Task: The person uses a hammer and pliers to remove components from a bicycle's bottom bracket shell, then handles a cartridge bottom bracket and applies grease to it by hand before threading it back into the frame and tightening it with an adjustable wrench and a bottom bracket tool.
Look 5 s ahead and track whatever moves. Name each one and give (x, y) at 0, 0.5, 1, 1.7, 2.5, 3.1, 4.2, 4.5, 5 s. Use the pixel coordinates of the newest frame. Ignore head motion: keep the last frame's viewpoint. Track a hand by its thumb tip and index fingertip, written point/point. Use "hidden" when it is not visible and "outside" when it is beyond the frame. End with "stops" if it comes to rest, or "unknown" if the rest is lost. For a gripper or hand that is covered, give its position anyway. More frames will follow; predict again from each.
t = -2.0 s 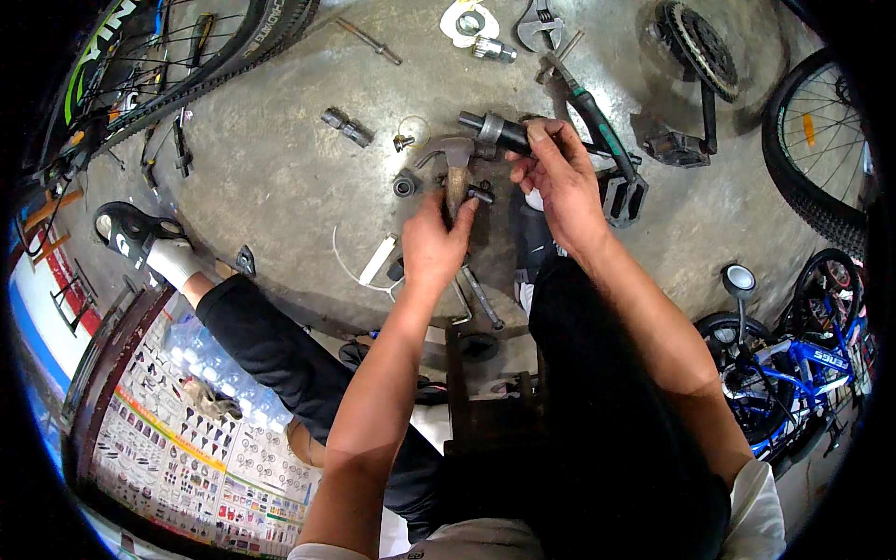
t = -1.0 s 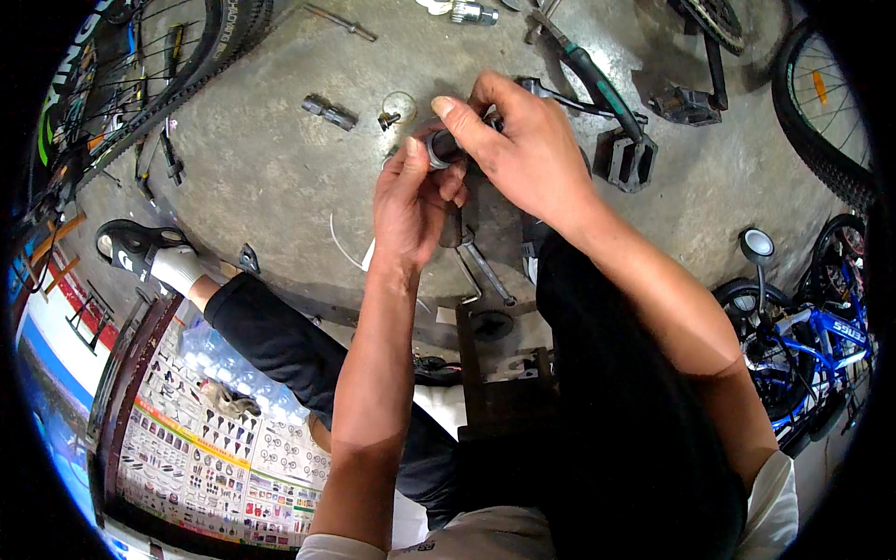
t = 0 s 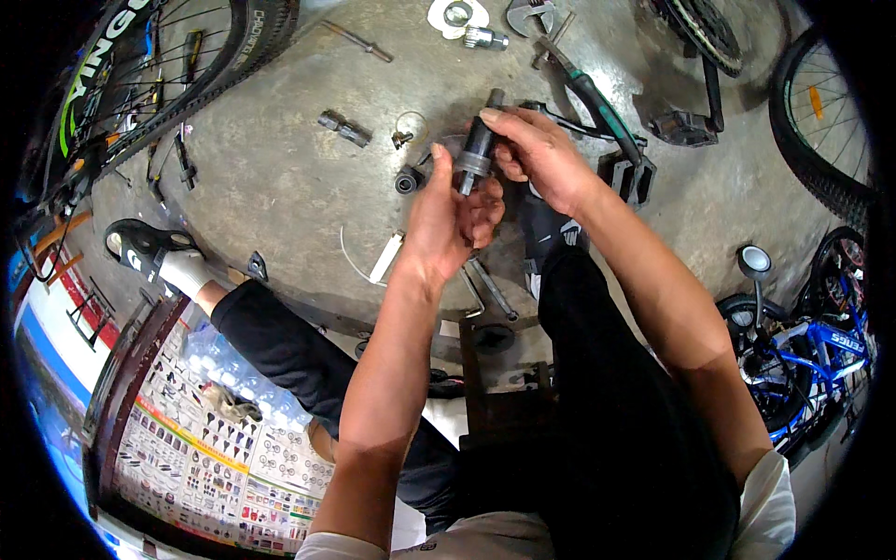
claw hammer with wooden handle: (445, 146) (466, 177) (426, 159) (446, 153) (455, 150) (448, 148) (441, 147) (442, 143) (458, 161)
black cartridge bottom bracket: (480, 139) (503, 103) (510, 122) (507, 118) (505, 114) (507, 114) (506, 114) (505, 114) (513, 110)
threaded metal bottom bracket cup: (473, 164) (481, 102) (491, 112) stops
left hand: (431, 149)/(490, 186) (481, 218)/(447, 212) (446, 196)/(425, 193) (467, 174)/(445, 179) (476, 169)/(449, 166) (469, 169)/(442, 165) (465, 163)/(439, 159) (467, 167)/(441, 168) (480, 183)/(458, 183)
right hand: (488, 116)/(484, 135) (503, 116)/(520, 92) (507, 137)/(522, 113) (498, 129)/(507, 102) (495, 124)/(517, 116) (496, 124)/(518, 116) (496, 126)/(520, 117) (494, 126)/(519, 117) (498, 115)/(519, 104)

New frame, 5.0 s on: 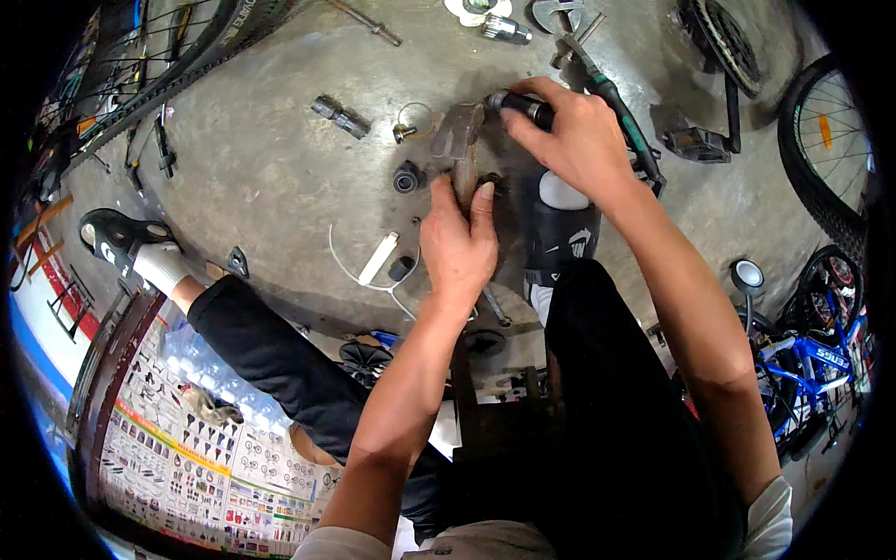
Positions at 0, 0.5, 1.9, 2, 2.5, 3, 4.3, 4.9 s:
claw hammer with wooden handle: (462, 160) (460, 159) (468, 158) (457, 157) (403, 184) (455, 164) (464, 162) (456, 163)
left hand: (485, 184)/(460, 183) (485, 183)/(458, 187) (483, 180)/(454, 176) (477, 176)/(450, 177) (431, 204)/(410, 202) (477, 185)/(451, 178) stops
right hand: (511, 113)/(532, 102) (515, 119)/(546, 118) stops

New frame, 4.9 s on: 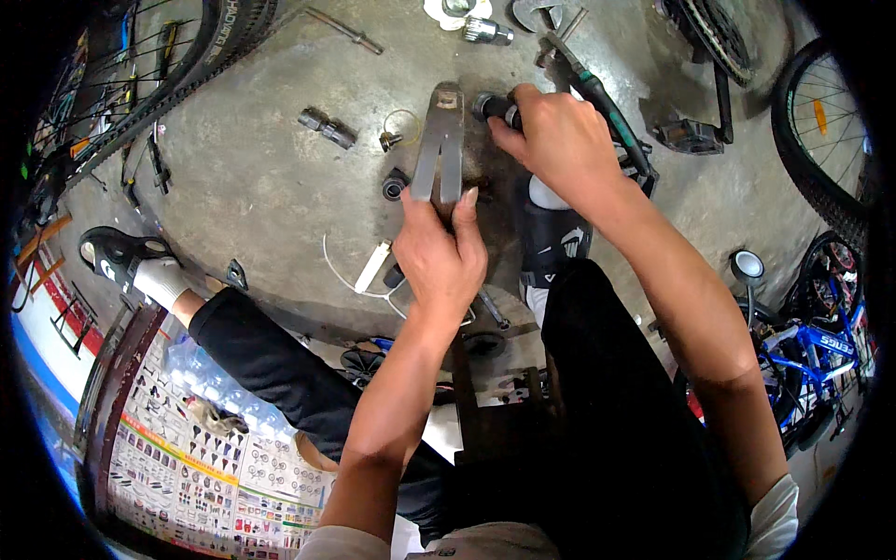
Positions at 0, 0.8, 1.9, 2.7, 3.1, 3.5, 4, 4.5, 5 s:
claw hammer with wooden handle: (444, 168) (445, 158) (443, 180) (442, 171) (428, 191) (431, 193) (440, 180) (447, 170) (444, 183)
threaded metal bottom bracket cup: (482, 106) (485, 106) (474, 116) (475, 120) (470, 118) (469, 118) (476, 119) (478, 123) (482, 126)
left hand: (469, 189)/(439, 181) (469, 181)/(434, 173) (466, 201)/(444, 198) (464, 195)/(439, 191) (456, 203)/(426, 192) (454, 200)/(424, 189) (464, 205)/(435, 194) (468, 193)/(443, 193) (464, 203)/(436, 195)
right hand: (500, 129)/(533, 121) (501, 128)/(535, 118) (497, 113)/(511, 139) (491, 134)/(515, 119) (486, 130)/(521, 124) (484, 129)/(522, 127) (495, 117)/(534, 129) (489, 134)/(499, 110) (496, 123)/(531, 119)

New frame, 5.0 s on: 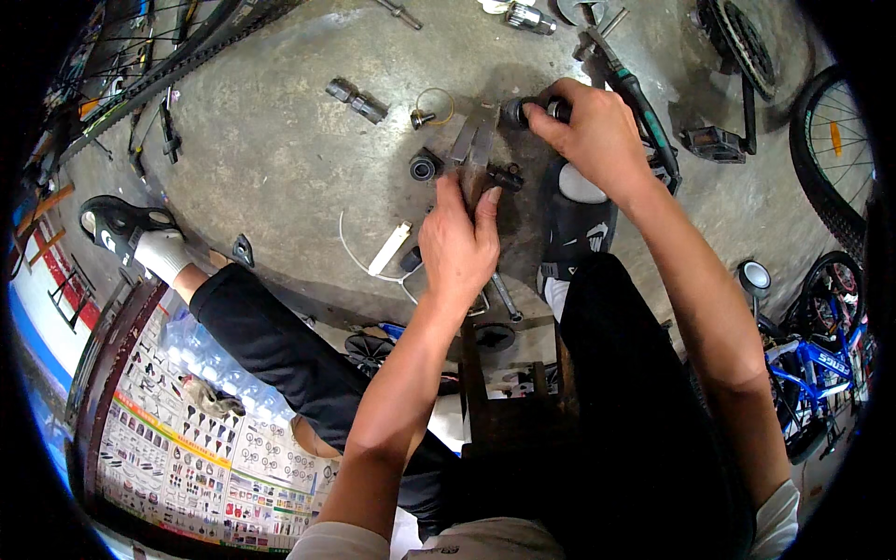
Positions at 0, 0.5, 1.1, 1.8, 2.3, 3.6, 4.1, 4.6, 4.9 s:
left hand: (492, 189)/(463, 179) (487, 200)/(453, 183) (488, 199)/(460, 186) (493, 198)/(465, 186) (496, 197)/(468, 184) (485, 198)/(457, 191) (492, 199)/(468, 198) (494, 193)/(469, 188) (486, 197)/(461, 187)
right hand: (530, 111)/(563, 111) (526, 123)/(561, 119) (530, 119)/(564, 119) (530, 116)/(565, 119) (532, 103)/(542, 101) (532, 128)/(558, 120) (530, 124)/(537, 95) (533, 121)/(558, 108) (534, 104)/(563, 113)

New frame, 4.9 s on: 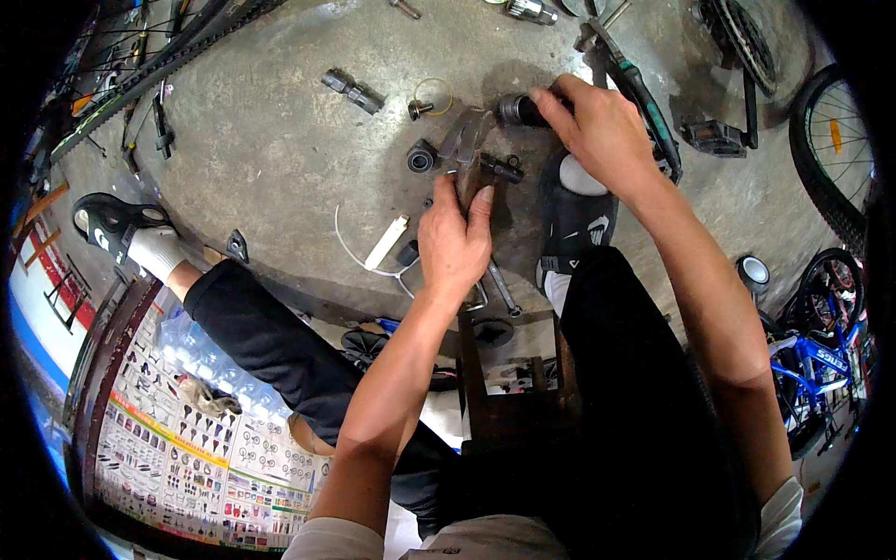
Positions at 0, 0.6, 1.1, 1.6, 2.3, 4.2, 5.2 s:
claw hammer with wooden handle: (466, 160) (465, 169) (470, 183) (493, 187) (341, 201) (411, 254) (411, 254)
black cartridge bottom bracket: (535, 111) (538, 112) (535, 110) (536, 108) (553, 114) (536, 187) (485, 154)
threaded metal bottom bracket cup: (510, 109) (510, 111) (510, 107) (509, 103) (490, 81) stops
left hand: (486, 189)/(460, 179) (485, 196)/(456, 181) (470, 210)/(443, 188) (487, 201)/(457, 178) (370, 220)/(370, 224) (525, 222)/(498, 162) (466, 192)/(440, 149)
right hand: (535, 94)/(564, 104) (541, 83)/(578, 116) (547, 75)/(579, 103) (544, 78)/(576, 109) (570, 101)/(593, 119) (582, 199)/(565, 150) (523, 172)/(497, 127)

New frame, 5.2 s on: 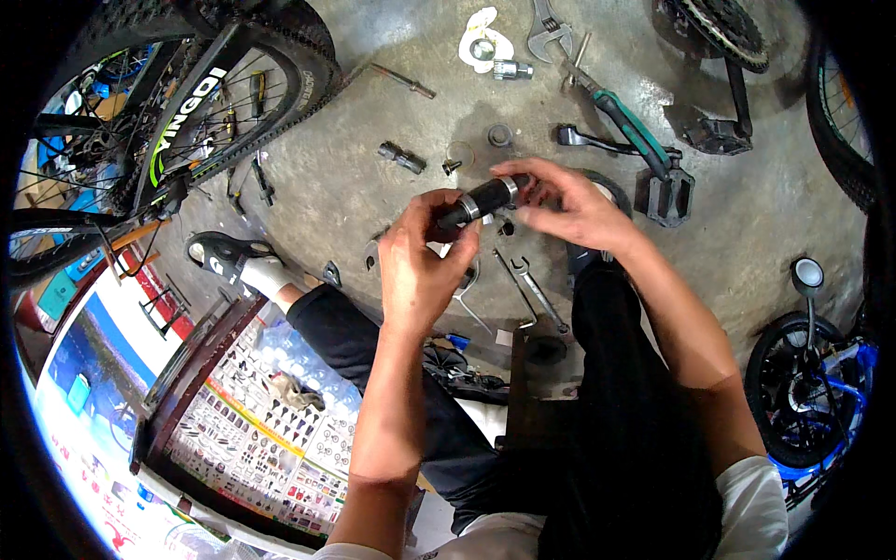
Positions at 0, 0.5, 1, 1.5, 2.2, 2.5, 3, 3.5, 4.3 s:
claw hammer with wooden handle: (375, 253) (375, 253) (375, 253) (375, 253) (400, 271) (377, 268) (394, 198) (419, 186) (420, 164)
black cartridge bottom bracket: (487, 199) (450, 140) (451, 133) (456, 129) stops
left hand: (473, 228)/(452, 200) (446, 161)/(432, 135) (454, 146)/(438, 124) (459, 141)/(439, 118) (399, 267)/(393, 275) (384, 262)/(383, 264) (438, 203)/(409, 196) (445, 200)/(420, 194) (449, 179)/(423, 172)
right hand: (521, 208)/(499, 176) (468, 150)/(452, 122) (463, 146)/(450, 115) (468, 144)/(451, 115) (459, 140)/(453, 114) (460, 138)/(453, 112) (466, 141)/(455, 113) stops

